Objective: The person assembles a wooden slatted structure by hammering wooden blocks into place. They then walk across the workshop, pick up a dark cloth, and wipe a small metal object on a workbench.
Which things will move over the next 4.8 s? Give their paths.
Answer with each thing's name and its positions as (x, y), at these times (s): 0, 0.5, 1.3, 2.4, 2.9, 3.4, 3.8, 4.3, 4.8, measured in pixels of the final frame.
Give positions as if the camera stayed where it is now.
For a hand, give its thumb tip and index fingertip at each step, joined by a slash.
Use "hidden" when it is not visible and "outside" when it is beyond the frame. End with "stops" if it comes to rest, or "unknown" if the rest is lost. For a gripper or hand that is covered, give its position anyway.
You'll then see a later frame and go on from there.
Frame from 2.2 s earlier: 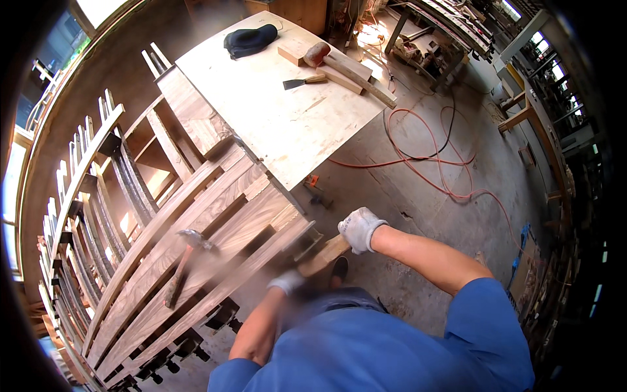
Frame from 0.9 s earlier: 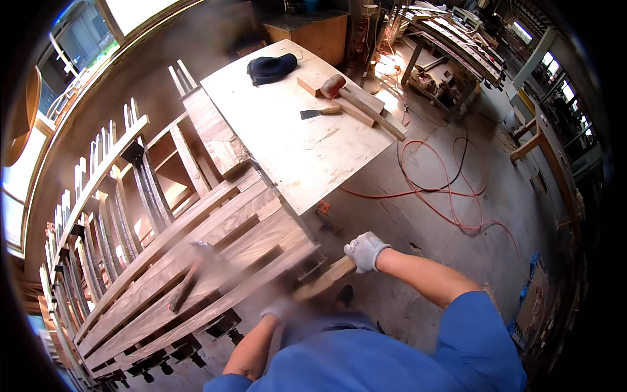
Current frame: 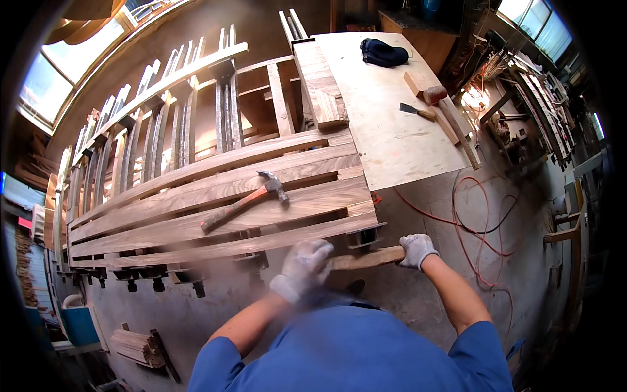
wooden clamp wrench with square hole: (362, 261) (360, 267) (430, 205) (409, 143) (409, 143) (409, 143) (409, 143) hidden hidden
claw hammer with orange handle: (247, 202) (248, 199) (249, 198) (248, 198) (348, 135) (356, 153) (381, 155) hidden hidden
left hand: (329, 264)/(329, 250) (255, 205)/(247, 192) (253, 205)/(248, 195) (254, 201)/(249, 191) (351, 143)/(349, 130) (349, 172)/(343, 152) (394, 157)/(388, 142) (398, 251)/(400, 248) (477, 252)/(475, 254)
right hand: (400, 263)/(406, 249) (405, 258)/(404, 257) (422, 248)/(425, 248) (409, 229)/(409, 229) (392, 329)/(391, 331) (354, 360)/(350, 361) (384, 348)/(377, 351) (428, 351)/(423, 351) (426, 345)/(417, 344)

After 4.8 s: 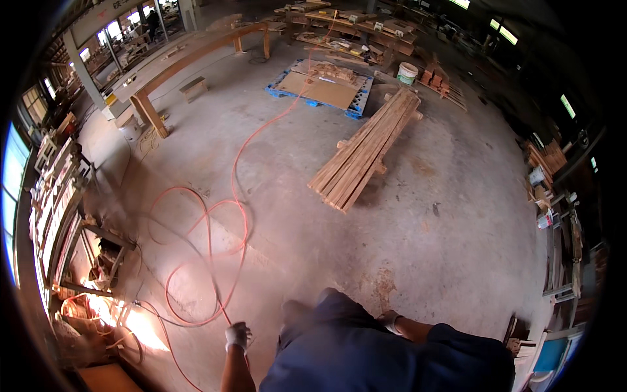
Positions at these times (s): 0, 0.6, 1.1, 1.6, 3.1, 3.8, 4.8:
left hand: (244, 325)/(246, 324) (243, 279)/(246, 281) (241, 244)/(241, 248) (218, 150)/(219, 151) (207, 85)/(207, 84) (220, 68)/(221, 70) (266, 42)/(267, 44)
right hand: (371, 321)/(375, 324) (352, 270)/(355, 276) (330, 161)/(332, 165) (307, 160)/(310, 164) (265, 83)/(266, 87) (270, 53)/(270, 55) (277, 50)/(276, 52)

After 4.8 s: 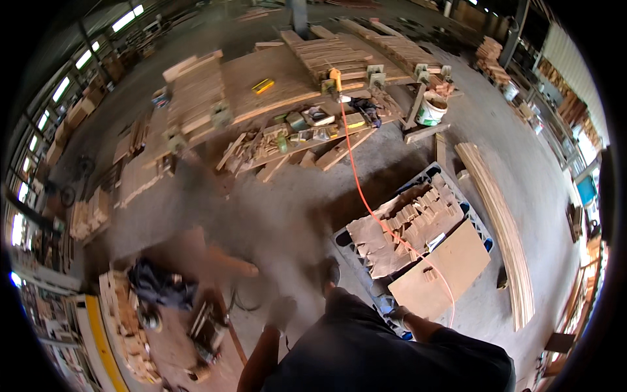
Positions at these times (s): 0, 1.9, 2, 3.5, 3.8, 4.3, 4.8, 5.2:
yellow air gun with orange hose: (336, 77) (335, 80) (335, 78) (457, 71) (451, 71) (453, 78) stops
left hand: (292, 301)/(293, 298) (320, 141)/(321, 144) (322, 140)/(323, 144) (391, 117)/(388, 122) (390, 121)/(385, 125) (391, 129)/(387, 132) (389, 137)/(385, 140) (388, 144)/(384, 145)
right hand: (380, 312)/(384, 316) (333, 96)/(338, 97) (333, 94)/(338, 94) (455, 82)/(458, 84) (451, 81)/(453, 83) (449, 87)/(454, 92) (414, 147)/(416, 150) (398, 166)/(404, 173)

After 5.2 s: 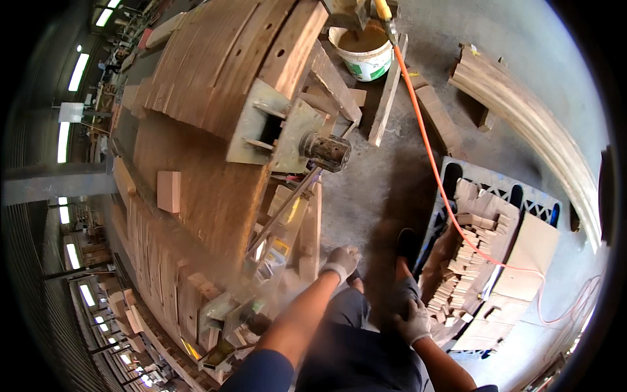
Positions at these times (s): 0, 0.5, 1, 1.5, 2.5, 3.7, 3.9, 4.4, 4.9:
dark blue cloth: hidden (315, 174) (318, 170) (379, 208) (396, 299) (298, 330) outside (231, 326) (232, 305)
left hand: (358, 255)/(354, 250) (328, 206)/(317, 192) (326, 177)/(315, 165) (372, 214)/(370, 207) (336, 289)/(331, 281) (229, 328)/(249, 315) (247, 381)/(273, 356) (147, 253)/(169, 244) (154, 205)/(166, 199)
right hand: (396, 318)/(410, 302) (404, 313)/(418, 295) (415, 303)/(427, 286) (403, 307)/(418, 291) (496, 288)/(480, 287) (450, 307)/(453, 273) (306, 389)/(309, 304) (306, 356)/(316, 347) (377, 367)/(387, 372)

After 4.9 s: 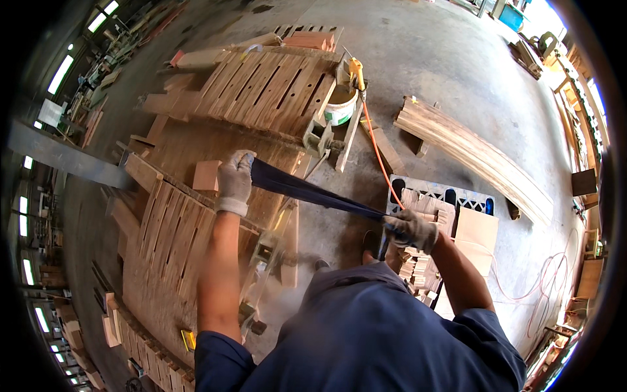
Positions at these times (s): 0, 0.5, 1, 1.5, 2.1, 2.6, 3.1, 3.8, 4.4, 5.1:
dark blue cloth: (312, 193) (326, 199) (351, 215) (364, 220) (348, 223) (339, 220) (345, 195) (360, 186) (378, 248) (419, 366)
left hand: (251, 155)/(254, 156) (265, 170)/(270, 165) (302, 222)/(311, 212) (320, 252)/(321, 252) (317, 224)/(320, 218) (331, 229)/(335, 216) (320, 187)/(323, 183) (338, 205)/(339, 197) (353, 225)/(363, 221) (412, 342)/(418, 340)
right hand: (382, 220)/(387, 236) (400, 208)/(400, 219) (411, 184)/(410, 194) (415, 180)/(408, 180) (399, 227)/(389, 209) (350, 218)/(345, 204) (359, 184)/(356, 178) (379, 167)/(375, 164) (421, 241)/(416, 233) (437, 373)/(438, 366)

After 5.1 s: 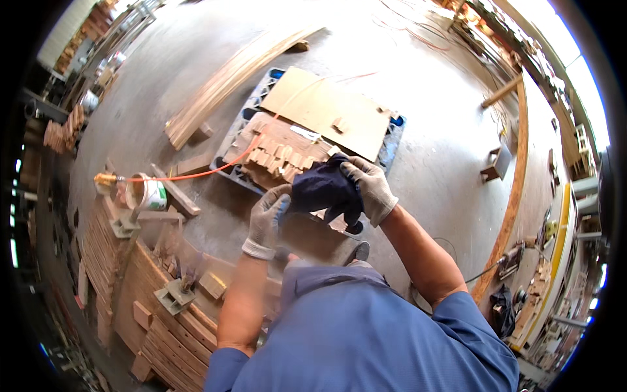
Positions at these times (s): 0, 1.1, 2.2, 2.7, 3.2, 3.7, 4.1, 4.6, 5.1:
dark blue cloth: (326, 190) (436, 227) (512, 183) (521, 180) (523, 183) stops
left hand: (282, 196)/(288, 188) (437, 203)/(438, 206) (514, 157)/(512, 161) (521, 158)/(517, 162) (528, 167)/(525, 169) (531, 178)/(528, 178) (529, 175)/(533, 172) (527, 175)/(527, 167) (524, 168)/(524, 167)
right hand: (344, 166)/(335, 164) (445, 248)/(438, 245) (522, 199)/(519, 199) (528, 200)/(527, 198) (526, 202)/(525, 200) (523, 207)/(522, 210) (525, 206)/(524, 212) (528, 205)/(531, 209) (524, 187)/(526, 186)

